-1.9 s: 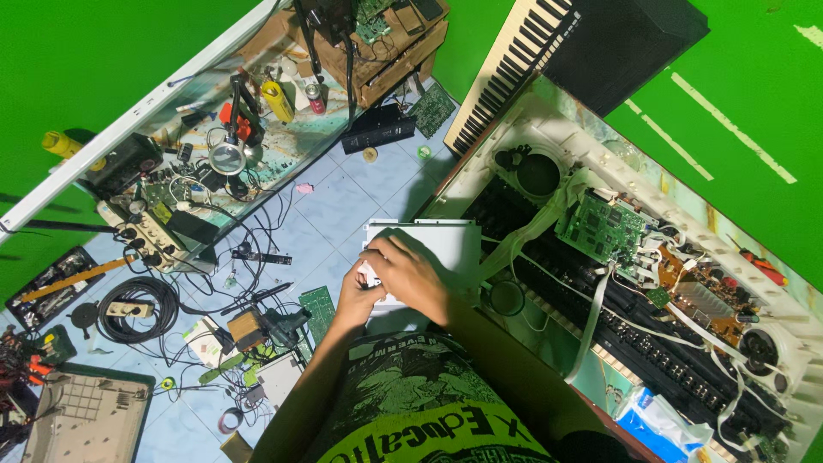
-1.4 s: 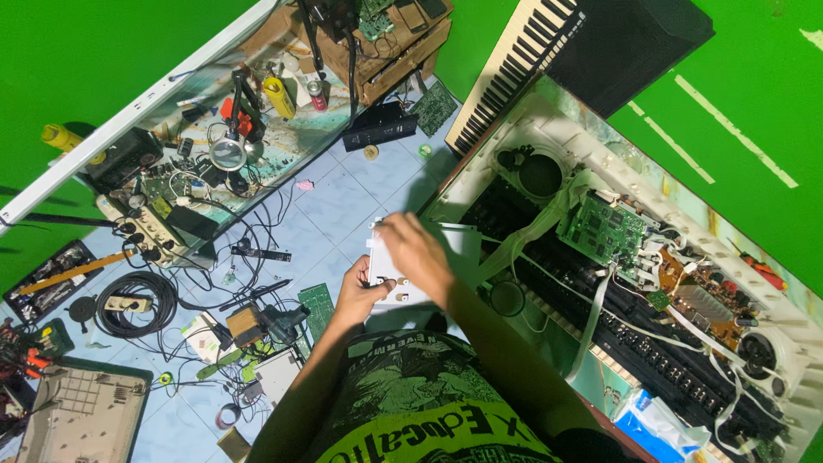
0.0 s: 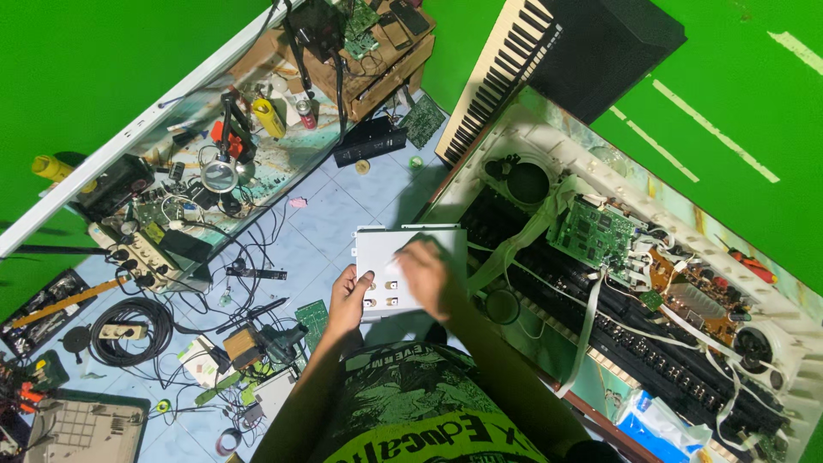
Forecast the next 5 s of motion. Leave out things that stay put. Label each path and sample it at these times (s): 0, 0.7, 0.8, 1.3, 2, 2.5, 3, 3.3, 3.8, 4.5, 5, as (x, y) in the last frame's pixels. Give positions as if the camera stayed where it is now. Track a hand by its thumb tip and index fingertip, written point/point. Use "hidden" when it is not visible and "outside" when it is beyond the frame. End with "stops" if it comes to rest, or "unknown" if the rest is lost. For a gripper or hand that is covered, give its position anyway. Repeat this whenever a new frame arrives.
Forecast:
gray metal shield plate: (410, 270) (411, 263) (416, 265) (422, 268) (419, 269) (420, 271) (425, 271) (427, 273) (423, 273) (418, 274) (415, 272)
small white wipe: (393, 268) (385, 238) (373, 248) (389, 283) (374, 279) (397, 243) (369, 271) (384, 243) (395, 253) (426, 256) (411, 286)
left hand: (369, 275)/(372, 275) (355, 259)/(371, 267) (356, 263)/(374, 264) (365, 265)/(380, 267) (365, 266)/(381, 270) (366, 269)/(383, 276) (369, 270)/(382, 269) (372, 269)/(385, 280) (379, 270)/(385, 279) (378, 272)/(371, 250) (374, 270)/(359, 245)
right hand: (400, 268)/(398, 262) (391, 236)/(386, 230) (382, 249)/(377, 242) (384, 288)/(385, 277) (382, 272)/(378, 267) (403, 243)/(401, 239) (386, 265)/(379, 258) (394, 246)/(388, 244) (395, 255)/(397, 245) (427, 255)/(427, 251) (421, 286)/(424, 284)

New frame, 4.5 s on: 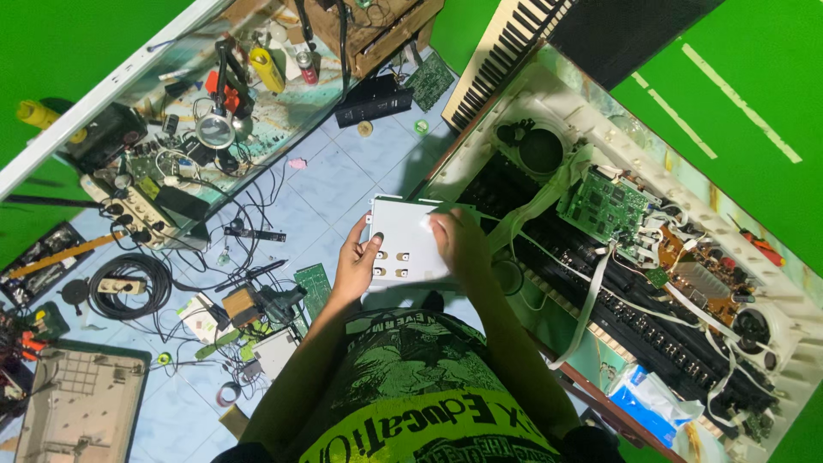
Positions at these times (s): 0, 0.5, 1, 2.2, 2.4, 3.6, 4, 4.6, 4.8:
small white wipe: (428, 224) (412, 254) (424, 230) (403, 263) (414, 256) (391, 248) (385, 261) (378, 273) (378, 271)
right hand: (429, 222)/(430, 219) (423, 255)/(426, 253) (427, 238)/(427, 233) (412, 260)/(415, 257) (410, 255)/(413, 253) (395, 252)/(394, 243) (391, 261)/(393, 255) (389, 277)/(379, 266) (390, 278)/(383, 265)

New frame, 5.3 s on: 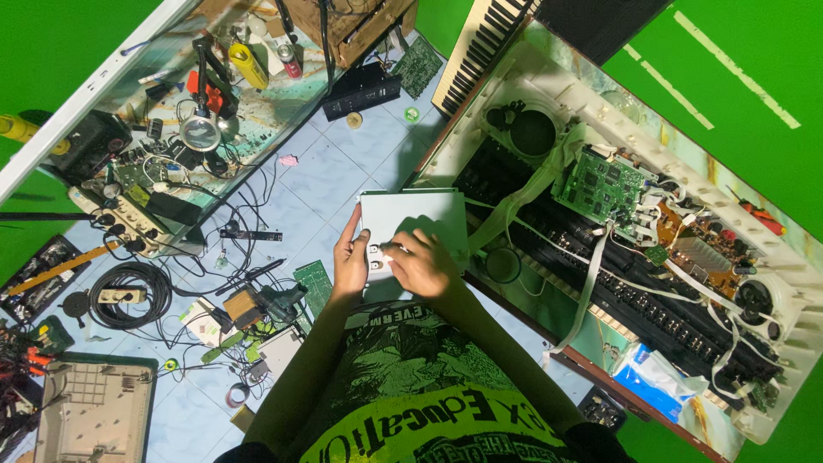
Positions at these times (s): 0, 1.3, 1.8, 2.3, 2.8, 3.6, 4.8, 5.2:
gray metal shield plate: (414, 234) (416, 228) (416, 228) (407, 233) (407, 226) (397, 219) stops
small white wipe: (386, 257) (409, 252) (413, 250) (435, 206) (432, 250) (434, 246) (415, 262) (363, 276)
left hand: (366, 235)/(360, 208) (372, 230)/(363, 201) (370, 232)/(362, 204) (363, 232)/(358, 204) (360, 223)/(351, 199) (351, 224)/(340, 200) stops
right hand: (391, 264)/(387, 253) (397, 245)/(406, 247) (415, 249)/(423, 250) (430, 211)/(431, 209) (432, 256)/(436, 250) (433, 252)/(435, 247) (411, 259)/(412, 260) (370, 285)/(368, 277)

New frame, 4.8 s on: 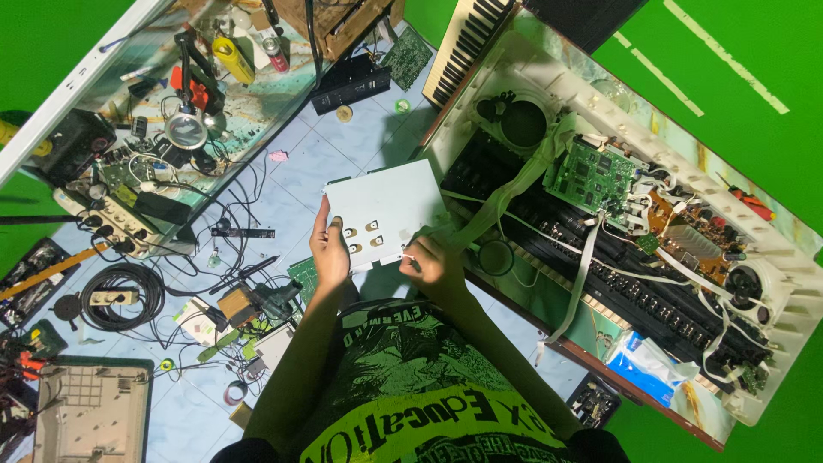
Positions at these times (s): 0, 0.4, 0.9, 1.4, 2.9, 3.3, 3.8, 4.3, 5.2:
gray metal shield plate: (387, 215) (388, 210) (382, 216) (375, 218) (431, 188) (436, 164) (432, 168) stops
small white wipe: (408, 257) (355, 274) (437, 237) (441, 252) (496, 243) (483, 222) (490, 221) (463, 228) (467, 224)
left hand: (338, 221)/(327, 198) (339, 220)/(327, 195) (332, 223)/(322, 199) (319, 221)/(316, 196) (388, 172)/(388, 164) (394, 140)/(393, 133) (393, 143)/(392, 136) (392, 149)/(388, 139) (394, 149)/(386, 139)
right hand: (403, 255)/(405, 256) (363, 283)/(360, 275) (429, 240)/(439, 235) (437, 256)/(443, 252) (496, 253)/(504, 243) (480, 231)/(491, 222) (485, 226)/(497, 226) (459, 234)/(470, 228) (461, 232)/(472, 226)

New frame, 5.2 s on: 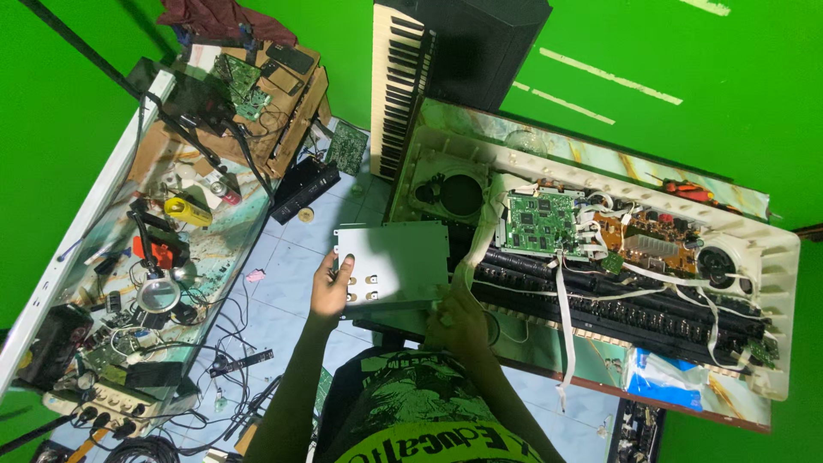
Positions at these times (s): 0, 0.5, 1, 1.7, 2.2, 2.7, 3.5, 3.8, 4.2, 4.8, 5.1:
gray metal shield plate: (392, 266) (388, 265) (388, 269) (387, 279) (390, 282) (395, 284) (395, 290) (402, 295) (403, 293) (408, 296) (411, 294)
small white wipe: (437, 307) (439, 305) (443, 299) (447, 266) (450, 269) (455, 265) (447, 241) (427, 253) (440, 253) (430, 251) (420, 249)
left hand: (351, 260)/(343, 250) (347, 261)/(339, 252) (345, 265)/(342, 254) (345, 271)/(345, 256) (348, 275)/(339, 249) (357, 274)/(341, 245) (354, 285)/(347, 261) (364, 288)/(358, 265) (365, 288)/(356, 263) stops
right hand: (434, 317)/(442, 309) (435, 312)/(445, 309) (440, 307)/(448, 301) (446, 273)/(451, 269) (450, 274)/(453, 266) (456, 269)/(458, 263) (453, 246)/(454, 238) (431, 257)/(430, 250) (439, 256)/(438, 250) (429, 251)/(428, 246) (412, 248)/(410, 240)

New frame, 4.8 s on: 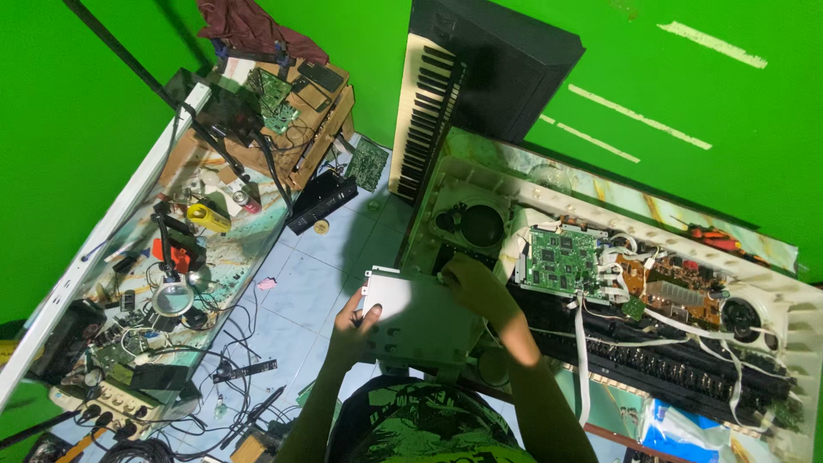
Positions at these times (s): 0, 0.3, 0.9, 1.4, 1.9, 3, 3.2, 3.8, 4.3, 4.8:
gray metal shield plate: (418, 322) (421, 319) (427, 321) (433, 317) (433, 315) (438, 322) (440, 317) stops
small white wipe: (442, 278) (433, 275) (414, 270) (450, 268) (410, 264) (402, 263) (399, 257) (391, 253) (388, 265) (388, 271)
left hand: (379, 309)/(372, 284) (380, 307)/(374, 284) (387, 309)/(378, 283) (392, 306)/(384, 280) (394, 303)/(385, 276) (404, 305)/(396, 278) (407, 303)/(397, 277) (406, 301)/(399, 275) (407, 300)/(398, 277) (408, 298)/(409, 281)
right hand: (442, 278)/(441, 272) (425, 274)/(423, 265) (418, 273)/(418, 265) (456, 273)/(455, 264) (417, 270)/(416, 258) (410, 270)/(405, 260) (405, 267)/(402, 258) (399, 262)/(394, 256) (396, 279)/(392, 270) (393, 279)/(391, 271)

